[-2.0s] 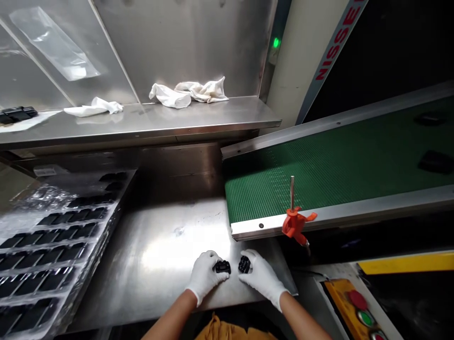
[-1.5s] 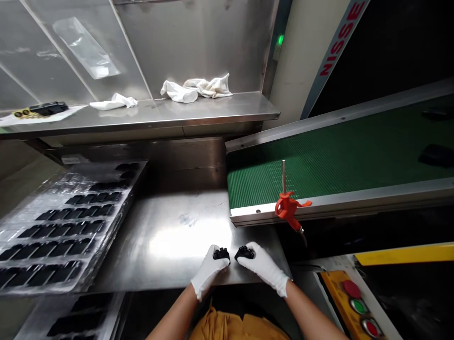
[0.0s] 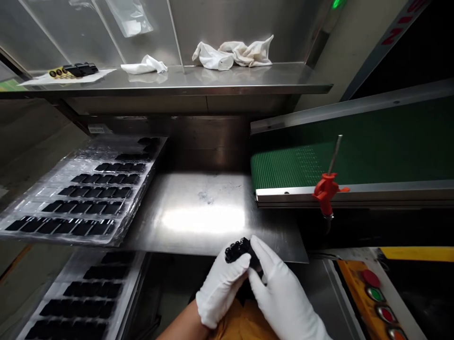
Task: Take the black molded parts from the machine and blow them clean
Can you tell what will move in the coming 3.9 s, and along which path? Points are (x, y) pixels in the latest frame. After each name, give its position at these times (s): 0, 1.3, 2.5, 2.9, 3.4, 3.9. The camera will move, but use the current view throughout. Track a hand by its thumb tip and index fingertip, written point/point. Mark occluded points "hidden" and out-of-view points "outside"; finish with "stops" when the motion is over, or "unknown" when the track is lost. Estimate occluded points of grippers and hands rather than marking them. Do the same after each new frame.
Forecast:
black molded plastic part: (235, 252) (221, 246) (224, 236) (216, 241) (209, 241) (207, 238)
black molded plastic part: (250, 253) (241, 248) (243, 234) (242, 237) (244, 230) (238, 232)
left hand: (245, 253)/(249, 243) (230, 249)/(232, 241) (221, 237)/(232, 240) (212, 244)/(227, 249) (199, 224)/(222, 227) (196, 222)/(216, 227)
right hand: (253, 266)/(248, 237) (244, 251)/(235, 239) (248, 241)/(244, 234) (248, 244)/(245, 235) (245, 237)/(245, 234) (239, 244)/(243, 242)

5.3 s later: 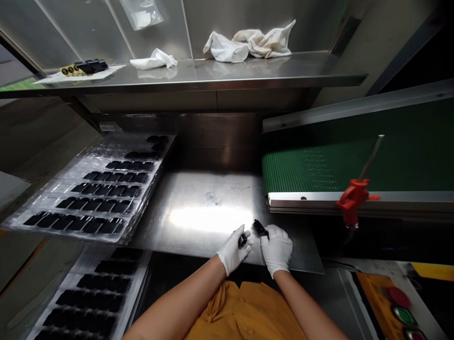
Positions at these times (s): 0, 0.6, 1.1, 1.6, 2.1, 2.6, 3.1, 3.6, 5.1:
black molded plastic part: (243, 240) (251, 238) (241, 239) (236, 262) (226, 276) (227, 277) (229, 278) (231, 281) (221, 275)
red air blow gun: (354, 198) (354, 198) (354, 198) (365, 200) (278, 310) (271, 299) (271, 298) (273, 292) (257, 285)
left hand: (244, 225)/(246, 231) (253, 222)/(255, 230) (249, 230)/(247, 236) (247, 282)/(243, 265) (230, 293)/(231, 273) (229, 295)/(233, 276) (228, 294)/(234, 281) (227, 294)/(237, 277) (228, 264)/(228, 269)
right hand: (265, 233)/(265, 229) (263, 237)/(266, 224) (321, 236)/(338, 226) (349, 203)/(350, 184) (292, 317)/(284, 309) (287, 304)/(281, 298) (288, 306)/(283, 301) (293, 306)/(287, 300) (263, 298)/(272, 294)

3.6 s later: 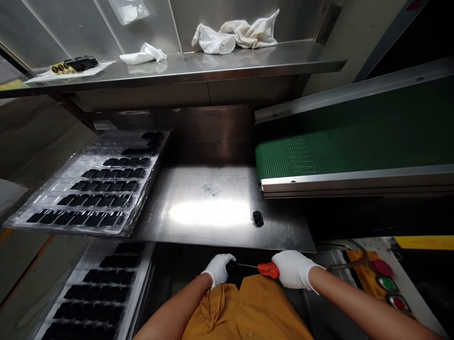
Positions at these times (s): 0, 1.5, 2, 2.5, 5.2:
black molded plastic part: (231, 266) (221, 261) (220, 263) (216, 261) (213, 258)
red air blow gun: (268, 270) (253, 265) (254, 263) (248, 271) (248, 270)
left hand: (227, 278)/(236, 262) (227, 250)/(227, 255) (228, 255)/(226, 256) (220, 251)/(218, 253) (216, 246)/(214, 248)
right hand: (286, 281)/(281, 277) (259, 276)/(267, 272) (263, 272)/(270, 269) (259, 279)/(266, 276) (256, 270)/(258, 269)

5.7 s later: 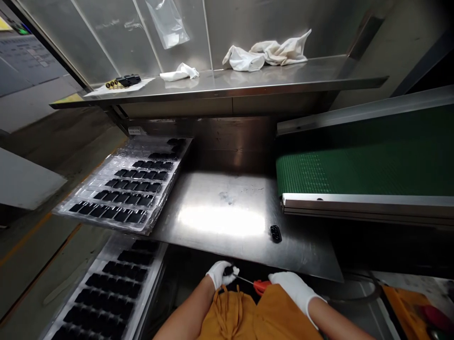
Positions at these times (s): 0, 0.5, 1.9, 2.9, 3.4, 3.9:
black molded plastic part: (228, 271) (232, 269) (222, 270) (234, 245) (252, 265) (257, 269)
red air blow gun: (262, 286) (265, 285) (264, 289) (384, 193) (374, 199) (374, 199)
left hand: (234, 264)/(230, 263) (234, 278)/(236, 272) (224, 262)/(224, 263) (226, 227)/(237, 229) (245, 246)/(248, 245) (251, 252)/(258, 248)
right hand: (272, 290)/(273, 290) (273, 296)/(279, 293) (270, 303)/(275, 295) (357, 199)/(380, 180) (320, 247)/(322, 226) (266, 264)/(261, 269)

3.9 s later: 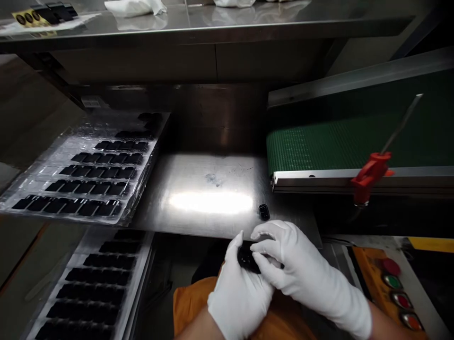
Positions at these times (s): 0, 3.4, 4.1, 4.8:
black molded plastic part: (248, 256) hidden (141, 122) (141, 122)
black molded plastic part: (264, 212) (264, 212) (259, 222) (265, 236)
left hand: (241, 238)/(248, 233) (153, 111)/(153, 117) (269, 222)/(262, 212) (287, 236)/(283, 242)
right hand: (258, 251)/(254, 256) (273, 215)/(270, 217) unknown

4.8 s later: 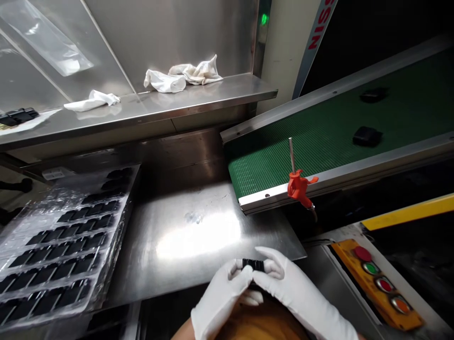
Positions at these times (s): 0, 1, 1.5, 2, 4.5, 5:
black molded plastic part: (253, 266) (259, 297) (262, 306) (266, 312) hidden (240, 302)
red air blow gun: (298, 187) (298, 187) (298, 187) (298, 187) (275, 298) (277, 300)
left hand: (255, 266)/(258, 271) (252, 285)/(268, 292) (256, 289)/(273, 310) (261, 299)/(279, 307) unknown
right hand: (251, 272)/(253, 251) (263, 277)/(263, 262) (267, 288)/(270, 271) (272, 283)/(273, 276) (292, 304)/(288, 297) (296, 307)/(292, 301)

